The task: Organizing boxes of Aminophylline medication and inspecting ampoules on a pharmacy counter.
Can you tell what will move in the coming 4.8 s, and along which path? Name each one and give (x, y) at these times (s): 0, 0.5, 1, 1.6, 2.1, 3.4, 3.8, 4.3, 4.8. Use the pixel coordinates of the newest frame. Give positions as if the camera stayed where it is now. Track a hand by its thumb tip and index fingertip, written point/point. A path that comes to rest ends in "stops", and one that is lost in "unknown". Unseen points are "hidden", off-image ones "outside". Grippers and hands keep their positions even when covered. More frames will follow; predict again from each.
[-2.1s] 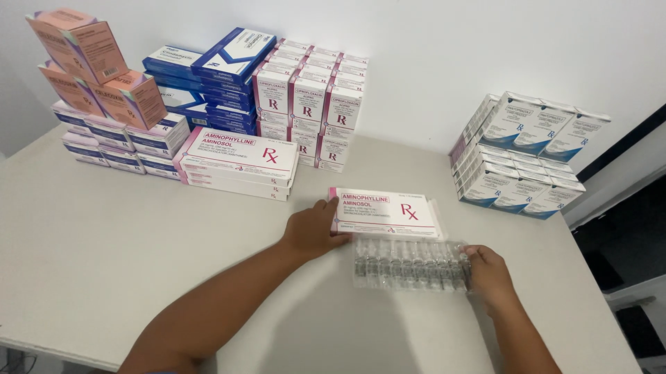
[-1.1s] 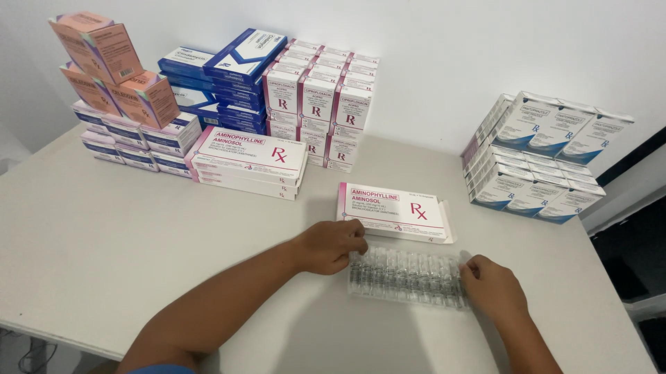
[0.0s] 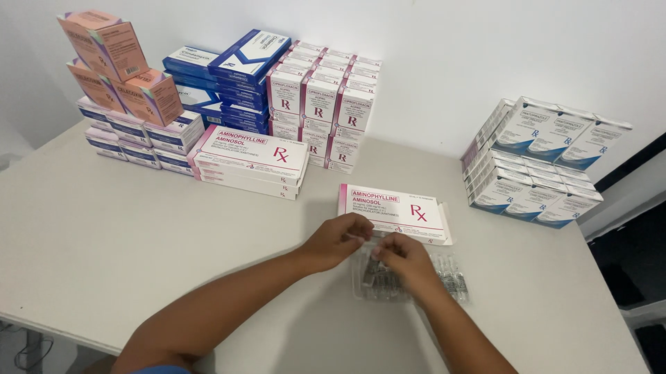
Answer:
clear glass ampoule: (370, 268) (387, 262) (389, 263) (384, 265) (384, 266) (367, 270) (363, 277) (364, 285) (364, 285)
left hand: (360, 241)/(367, 229) (366, 228)/(394, 258) (360, 220)/(396, 253) (363, 223)/(398, 257) (364, 224)/(399, 259) (361, 238)/(367, 228) (358, 245)/(365, 235) (366, 284)/(373, 247) (366, 284)/(375, 247)
right hand: (376, 252)/(376, 253) (393, 246)/(393, 248) (394, 247)/(394, 240) (390, 248)/(397, 246) (389, 248)/(397, 248) (372, 255)/(373, 234) (365, 261)/(364, 246) (388, 268)/(368, 261) (390, 275)/(371, 266)

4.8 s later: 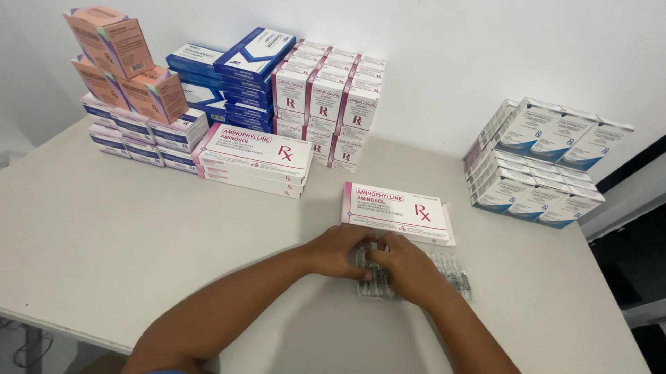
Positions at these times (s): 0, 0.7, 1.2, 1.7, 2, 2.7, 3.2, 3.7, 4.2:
clear glass ampoule: (376, 277) (380, 270) (385, 273) (393, 259) (392, 260) (393, 260) (390, 263) stops
left hand: (367, 280)/(377, 243) (367, 280)/(374, 241) (376, 241)/(390, 238) (371, 225)/(391, 239) (373, 226)/(395, 248) (370, 225)/(394, 245) (372, 224)/(398, 249) (375, 230)/(402, 255) (376, 231)/(404, 256)
right hand: (391, 271)/(373, 262) (394, 255)/(386, 251) (389, 263)/(383, 253) (409, 240)/(403, 228) (405, 244)/(402, 232) (406, 244)/(400, 226) (406, 244)/(402, 229) (401, 247)/(405, 244) (402, 247)/(405, 245)

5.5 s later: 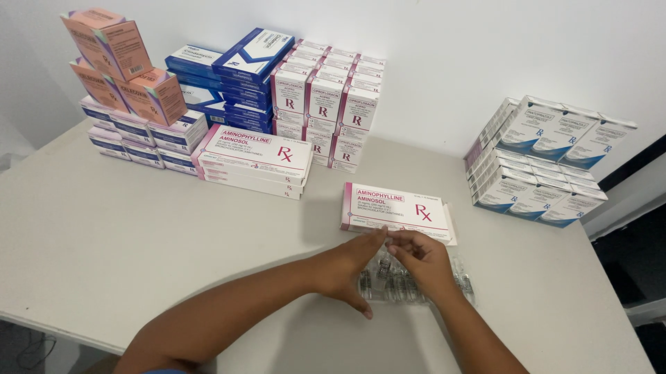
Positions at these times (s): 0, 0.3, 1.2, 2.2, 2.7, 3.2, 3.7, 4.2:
clear glass ampoule: (390, 283) (390, 283) (390, 283) (395, 278) (396, 276) (398, 273) (398, 271) (388, 269)
left hand: (371, 316)/(384, 226) (369, 313)/(380, 228) (373, 309)/(384, 248) (374, 296)/(386, 272) (373, 297)/(383, 274) (375, 296)/(385, 273) (385, 263)/(389, 251) (366, 222)/(404, 258)
right hand: (392, 249)/(389, 236) (386, 254)/(385, 239) (403, 264)/(391, 257) (402, 261)/(390, 254) (405, 261)/(396, 257) (403, 262)/(395, 249) (411, 247)/(405, 238) (407, 248)/(401, 235)

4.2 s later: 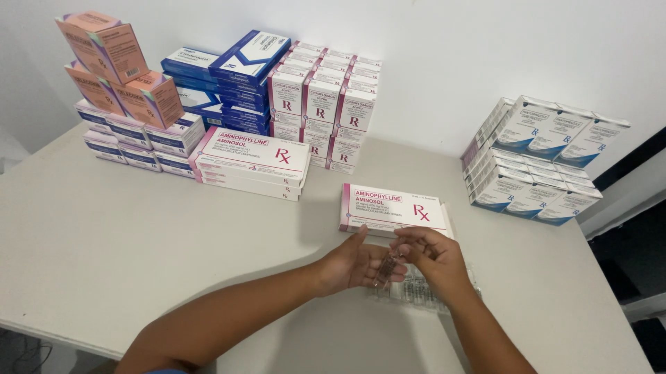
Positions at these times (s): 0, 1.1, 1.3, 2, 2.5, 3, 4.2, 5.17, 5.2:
clear glass ampoule: (386, 269) (379, 273) (378, 274) (381, 274) (387, 273) (386, 273) (398, 278) (397, 285) (397, 285)
left hand: (364, 222)/(402, 257) (360, 221)/(405, 271) (362, 222)/(407, 271) (362, 223)/(407, 271) (363, 222)/(407, 263) (365, 224)/(407, 264) (383, 308)/(405, 279) (384, 305)/(398, 284) (383, 305)/(398, 283)
right hand: (405, 247)/(399, 234) (391, 256)/(388, 244) (389, 257)/(390, 249) (389, 257)/(389, 246) (396, 253)/(388, 240) (397, 251)/(391, 239) (405, 256)/(399, 248) (413, 266)/(401, 259) (414, 267)/(400, 259)

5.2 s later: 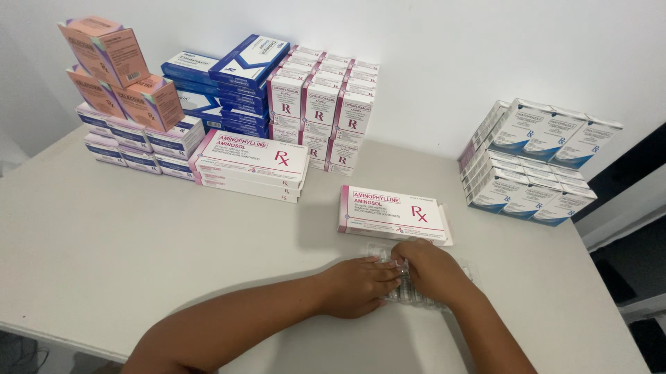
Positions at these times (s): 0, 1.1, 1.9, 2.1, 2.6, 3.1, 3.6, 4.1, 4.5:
clear glass ampoule: (405, 283) (405, 283) (408, 278) (407, 278) (405, 271) (397, 269) (397, 266) (393, 269) (390, 269)
left hand: (382, 305)/(396, 283) (381, 304)/(400, 284) (386, 309)/(399, 283) (387, 309)/(399, 281) (388, 263)/(401, 248) (378, 241)/(404, 250) (374, 233)/(408, 256) (375, 237)/(408, 260) (378, 238)/(410, 263)
right hand: (411, 266)/(398, 259) (404, 274)/(400, 262) (411, 258)/(404, 250) (409, 260)/(402, 252) (417, 242)/(410, 232) (410, 245)/(403, 231) (411, 243)/(405, 228) (406, 248)/(401, 238) (404, 248)/(402, 241)

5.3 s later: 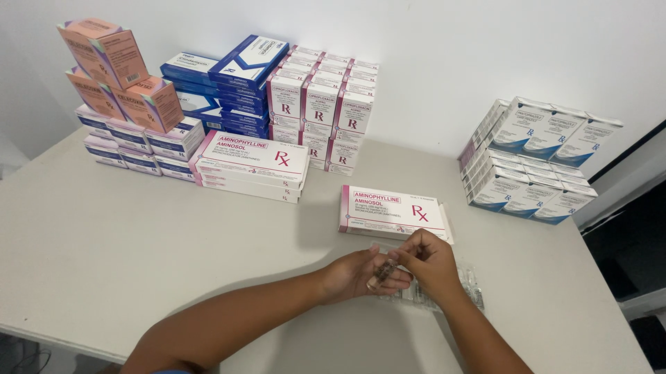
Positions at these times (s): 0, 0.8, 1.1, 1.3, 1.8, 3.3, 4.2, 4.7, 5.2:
clear glass ampoule: (382, 273) (396, 271) (396, 271) (395, 271) (394, 271) (406, 276) stops
left hand: (376, 240)/(408, 270) (373, 238)/(407, 261) (372, 237)/(407, 261) (372, 237)/(406, 262) (373, 237)/(406, 262) (384, 303)/(413, 296) (380, 301)/(406, 292) stops
right hand: (395, 253)/(406, 254) (402, 246)/(397, 231) (404, 245)/(398, 231) (403, 245)/(397, 231) (402, 246)/(397, 233) (410, 259)/(406, 252) (413, 272)/(409, 264) (428, 267)/(414, 261) (422, 258)/(416, 256)

